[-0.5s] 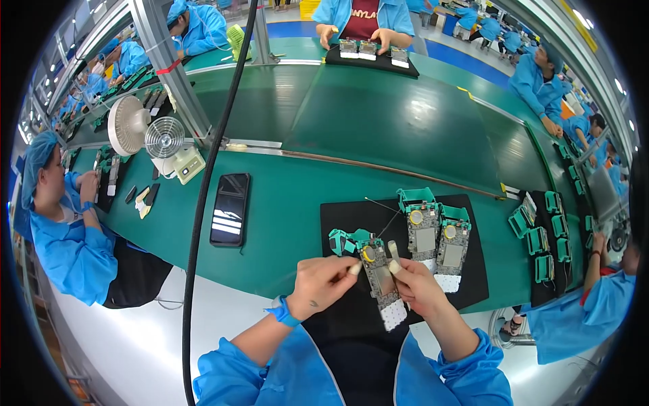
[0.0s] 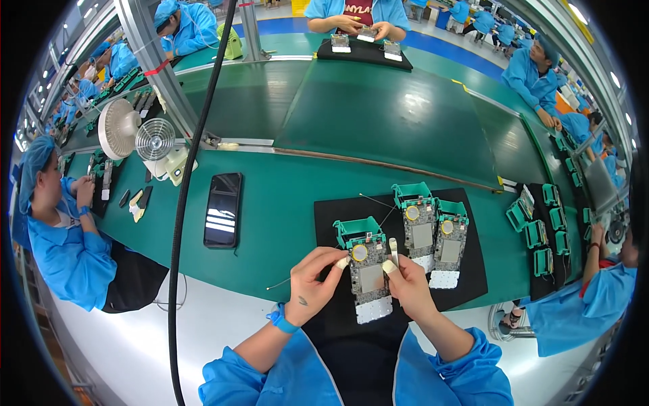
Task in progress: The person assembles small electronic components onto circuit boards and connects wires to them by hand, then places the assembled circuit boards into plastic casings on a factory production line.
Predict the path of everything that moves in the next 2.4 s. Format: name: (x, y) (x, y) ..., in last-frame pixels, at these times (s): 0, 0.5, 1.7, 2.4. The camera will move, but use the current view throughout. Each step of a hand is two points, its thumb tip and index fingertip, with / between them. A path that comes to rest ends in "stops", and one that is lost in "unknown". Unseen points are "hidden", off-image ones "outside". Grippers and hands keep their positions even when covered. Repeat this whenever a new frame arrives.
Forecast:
left hand: (343, 264)/(344, 255) (353, 267)/(358, 254) (353, 270)/(356, 263) (353, 270)/(355, 263)
right hand: (384, 263)/(377, 262) (381, 269)/(381, 255) (393, 264)/(390, 246) (395, 288)/(383, 262)

